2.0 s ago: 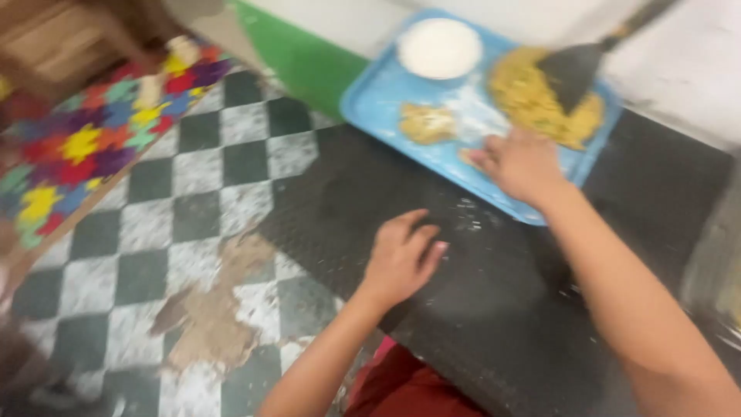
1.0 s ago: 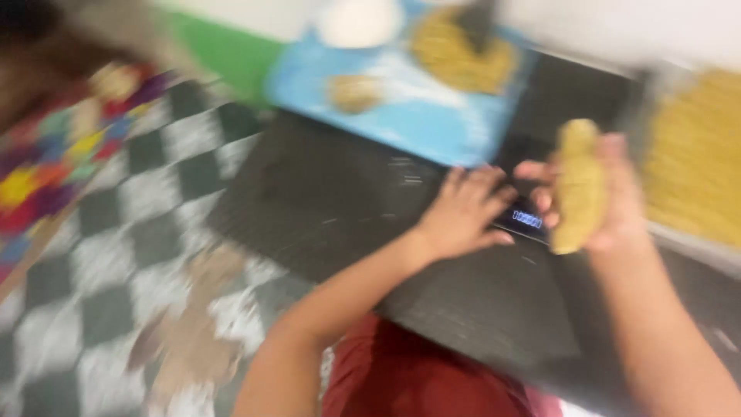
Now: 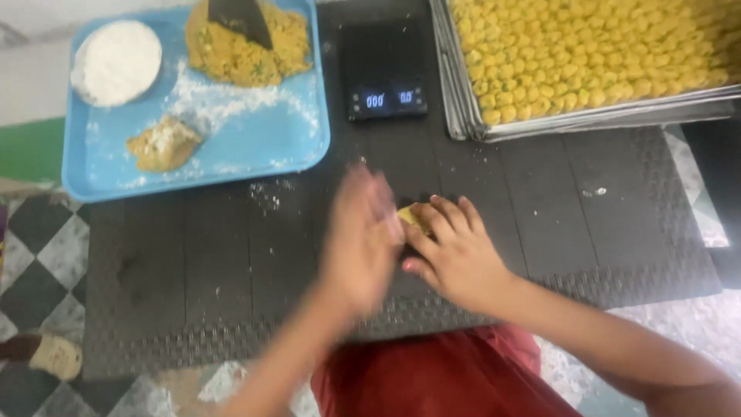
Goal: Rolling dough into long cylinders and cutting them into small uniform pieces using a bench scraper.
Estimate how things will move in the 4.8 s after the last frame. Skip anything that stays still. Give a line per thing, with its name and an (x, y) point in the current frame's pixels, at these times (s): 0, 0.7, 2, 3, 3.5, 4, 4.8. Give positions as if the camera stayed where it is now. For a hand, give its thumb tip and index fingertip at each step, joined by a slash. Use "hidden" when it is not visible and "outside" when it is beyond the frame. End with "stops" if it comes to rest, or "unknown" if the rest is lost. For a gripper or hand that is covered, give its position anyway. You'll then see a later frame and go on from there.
yellow dough log: (415, 220) (422, 237) (377, 215) (394, 241) (387, 201) (388, 250) (382, 280)
left hand: (400, 227)/(373, 182) (456, 306)/(423, 239) (374, 160)/(353, 135) (400, 311)/(373, 246) (378, 211)/(362, 165) (342, 277)/(334, 250) (390, 337)/(380, 276)
right hand: (403, 267)/(399, 225) (420, 309)/(405, 240) (362, 154)/(366, 123) (389, 284)/(374, 242) (375, 205)/(379, 154) (450, 251)/(446, 228) (414, 306)/(407, 247)

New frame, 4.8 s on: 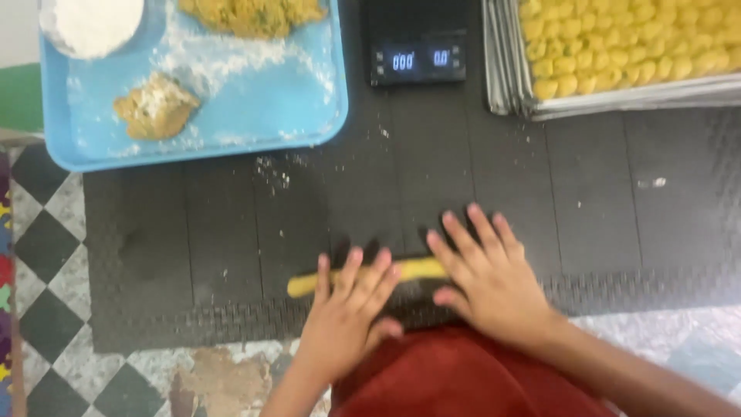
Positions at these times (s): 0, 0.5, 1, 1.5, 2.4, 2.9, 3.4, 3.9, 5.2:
yellow dough log: (399, 271) (395, 226) (389, 186) (395, 223) (382, 250) (378, 240) (378, 239) (380, 241) (373, 210)
left hand: (406, 332)/(398, 268) (415, 244)/(380, 178) (399, 144)/(355, 89) (392, 209)/(368, 159) (318, 268)/(313, 248) (345, 244)/(383, 217) (363, 235)/(397, 227) (357, 262)/(373, 247) outside
right hand: (432, 300)/(430, 238) (387, 209)/(389, 164) (377, 111)/(381, 57) (376, 187)/(380, 135) (467, 256)/(455, 229) (470, 239)/(459, 212) (469, 242)/(457, 211) (469, 246)/(458, 205) (392, 281)/(382, 218)

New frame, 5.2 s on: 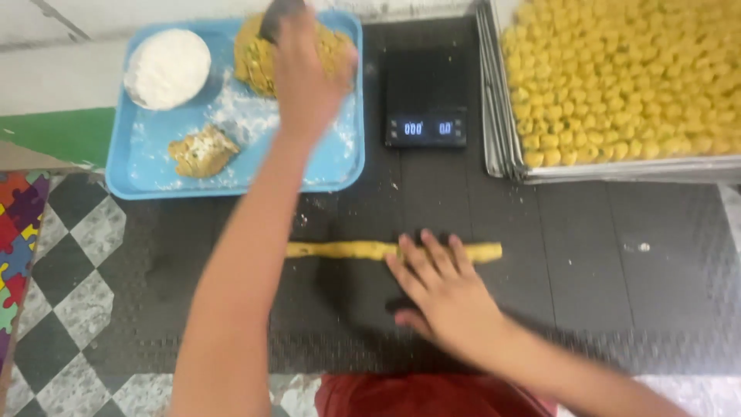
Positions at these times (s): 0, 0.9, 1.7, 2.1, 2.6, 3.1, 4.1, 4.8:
yellow dough log: (382, 250) (371, 265) (378, 250) (371, 250) (361, 248) (361, 246) (361, 246) (350, 248)
scraper with black and yellow handle: (284, 14) (474, 219) (546, 240) (537, 240) (480, 212) (608, 244) (658, 288) (444, 229)
small yellow dough piece: hidden hidden hidden hidden (445, 233) (464, 213) (479, 190) (480, 187)
left hand: (351, 47)/(308, 4) (450, 214)/(485, 179) (479, 265)/(480, 251) (464, 265)/(463, 250) (446, 269)/(446, 256) (455, 232)/(452, 232) (458, 193)/(499, 179) (422, 265)/(420, 261)
right hand: (395, 317)/(390, 256) (462, 255)/(516, 131) (530, 222)/(527, 207) (517, 209)/(526, 202) (461, 179)/(471, 169) (610, 225)/(612, 207) (676, 259)/(665, 260) (412, 209)/(417, 198)

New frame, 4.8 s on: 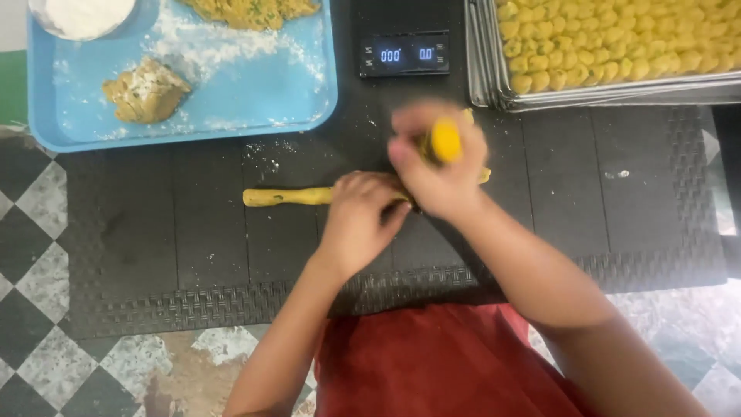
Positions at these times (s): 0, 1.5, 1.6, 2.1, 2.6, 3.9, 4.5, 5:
yellow dough log: (330, 195) (300, 195) (300, 204) (303, 215) (310, 233) (283, 253) (279, 258) hidden
scraper with black and yellow handle: (433, 160) (365, 111) (380, 92) (364, 184) (330, 204) (262, 188) (223, 202) (229, 101)
left hand: (407, 205)/(405, 202) (333, 219)/(336, 207) (325, 226)/(333, 218) (302, 241)/(288, 208) (319, 250)/(317, 235) (279, 279)/(253, 251) (274, 273)/(264, 267) (254, 254)/(246, 238)
right hand: (396, 139)/(402, 126) (330, 95)/(334, 82) (348, 68)/(356, 60) (302, 176)/(314, 162) (287, 205)/(289, 198) (206, 197)/(195, 194) (174, 215)/(172, 216) (185, 144)/(113, 152)

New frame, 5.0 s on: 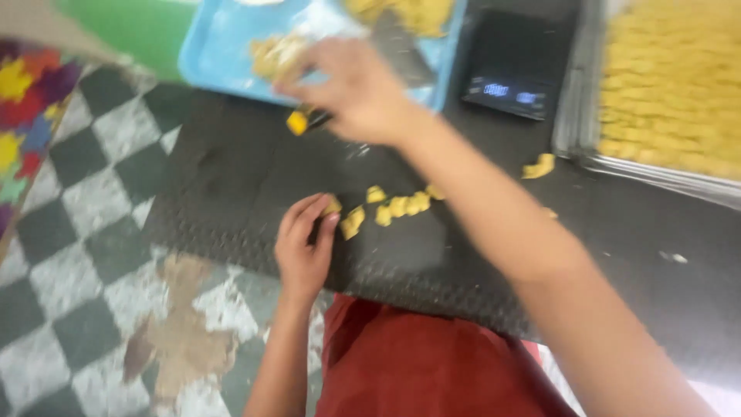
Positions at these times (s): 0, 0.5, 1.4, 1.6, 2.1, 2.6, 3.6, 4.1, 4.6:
scraper with black and yellow handle: (365, 81) (353, 90) stops
small yellow dough piece: (538, 167) (538, 167) (538, 167) (537, 174) (515, 267) (498, 280) hidden hidden (531, 68)
small yellow dough piece: hidden hidden hidden hidden hidden hidden (429, 161) (449, 157) (482, 225)
left hand: (330, 216)/(329, 200) (329, 220)/(322, 207) (328, 212)/(326, 199) (335, 214)/(334, 203) (486, 296)/(503, 258) (486, 291)/(496, 278) (428, 173)/(432, 159) (444, 170)/(454, 151) (492, 243)/(493, 217)
right hand: (322, 102)/(275, 88) (378, 67)/(378, 15) (561, 157)/(546, 131) (533, 185)/(544, 151) (499, 287)/(508, 245) (484, 282)/(485, 265) (551, 256)/(526, 294) (525, 86)/(527, 70) (493, 235)/(493, 218)

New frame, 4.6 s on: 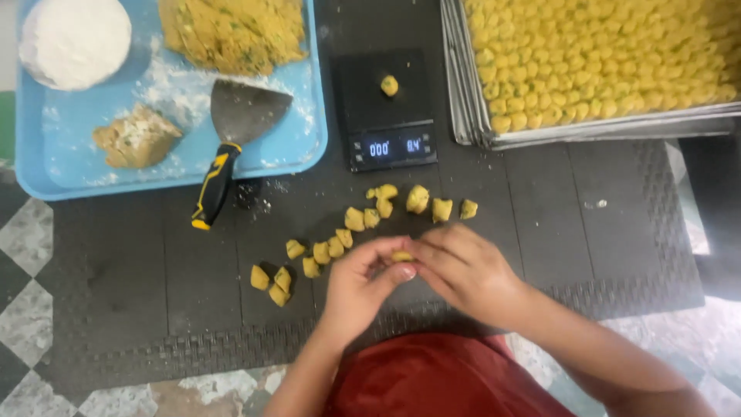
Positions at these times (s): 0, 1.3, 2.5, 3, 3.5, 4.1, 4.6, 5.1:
small yellow dough piece: (390, 85) (386, 89) hidden hidden hidden (514, 191) stops
small yellow dough piece: (468, 208) (468, 208) (468, 208) (468, 208) (468, 208) (464, 250) (446, 190) (405, 95)
small yellow dough piece: (402, 256) (381, 284) hidden hidden hidden hidden hidden hidden
small yellow dough piece: hidden hidden (387, 193) (387, 193) (396, 207) (406, 228) (364, 239) (278, 192)
left hand: (418, 269)/(412, 241) (390, 290)/(394, 277) (382, 285)/(387, 300) (395, 199)/(367, 194) (382, 214)/(391, 206) (411, 238)/(410, 221) (368, 252)/(376, 225) (274, 199)/(276, 191)
right hand: (415, 265)/(408, 249) (390, 77)/(382, 61) (426, 151)/(418, 144) (510, 245)/(511, 256) (466, 214)/(472, 202) (456, 259)/(446, 245) (428, 190)/(415, 186) (416, 231)/(402, 205)

